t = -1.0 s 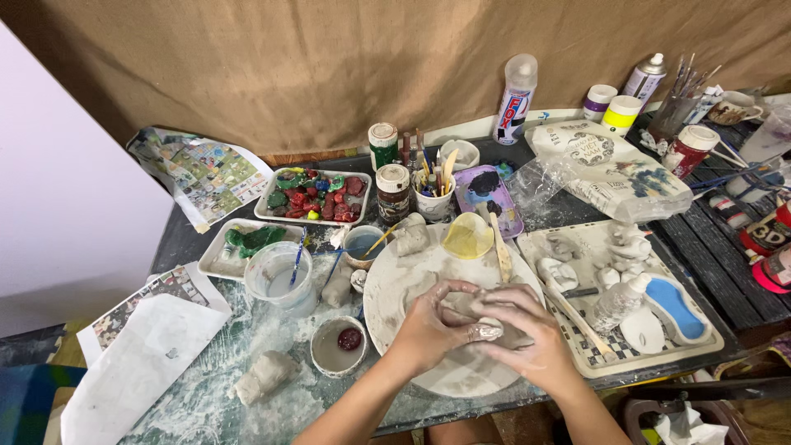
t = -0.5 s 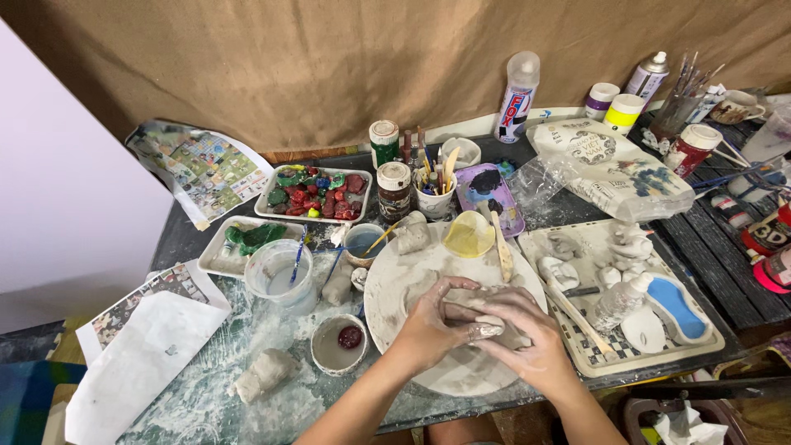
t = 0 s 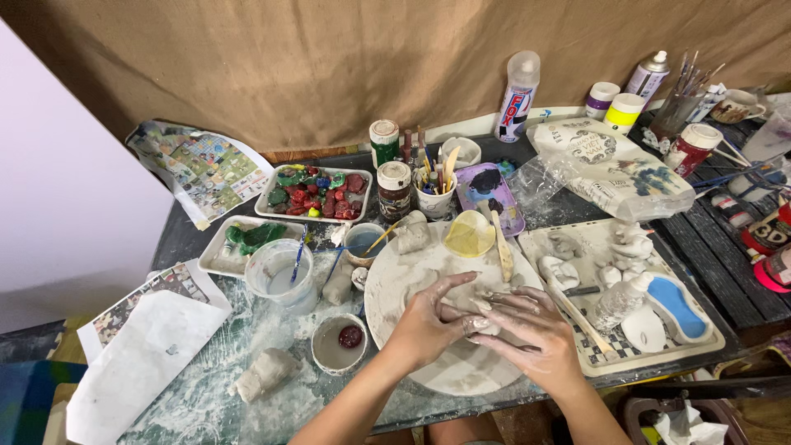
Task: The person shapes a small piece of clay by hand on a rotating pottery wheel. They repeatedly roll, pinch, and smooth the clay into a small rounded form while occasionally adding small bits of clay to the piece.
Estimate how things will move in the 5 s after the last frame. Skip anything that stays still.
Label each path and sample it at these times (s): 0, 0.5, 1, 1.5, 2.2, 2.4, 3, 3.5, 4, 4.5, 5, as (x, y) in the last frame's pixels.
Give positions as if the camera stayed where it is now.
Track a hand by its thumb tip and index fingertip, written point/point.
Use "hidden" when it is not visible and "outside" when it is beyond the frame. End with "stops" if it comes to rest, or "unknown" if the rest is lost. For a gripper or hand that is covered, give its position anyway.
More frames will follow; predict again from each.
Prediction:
small piece of gray clay: (486, 325) (484, 321) (481, 320) (485, 323) (477, 321) (478, 317) (471, 305) (434, 305) (462, 337) stops
left hand: (477, 326)/(474, 280) (481, 325)/(481, 279) (486, 331)/(490, 297) (486, 329)/(482, 279) (478, 325)/(476, 280) (478, 318)/(477, 281) (477, 312)/(475, 281) (431, 319)/(437, 302) (465, 343)/(464, 336) (458, 338)/(451, 337) (462, 333)/(449, 341)
right hand: (483, 344)/(486, 308) (479, 335)/(497, 292) (484, 336)/(503, 292) (482, 340)/(502, 292) (480, 338)/(504, 296) (481, 339)/(505, 297) (470, 339)/(503, 289) (499, 341)/(526, 291) (481, 338)/(473, 330) (474, 343)/(469, 340) (478, 346)/(468, 331)

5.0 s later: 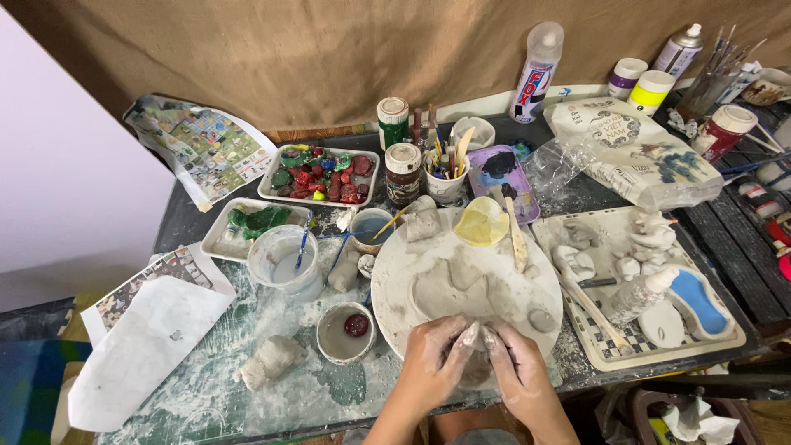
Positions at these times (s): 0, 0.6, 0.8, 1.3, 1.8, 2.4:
small piece of gray clay: (478, 339) (483, 339) (488, 344) (483, 336) (482, 326) (478, 319)
left hand: (478, 332)/(464, 339) (476, 338)/(469, 324) (479, 335)/(472, 328) (481, 338)/(487, 325) (486, 334)/(476, 301) (478, 324)/(471, 288)
right hand: (493, 343)/(483, 326) (495, 337)/(484, 327) (513, 337)/(495, 323) (489, 356)/(486, 313) (488, 349)/(489, 306) (483, 344)/(483, 305)

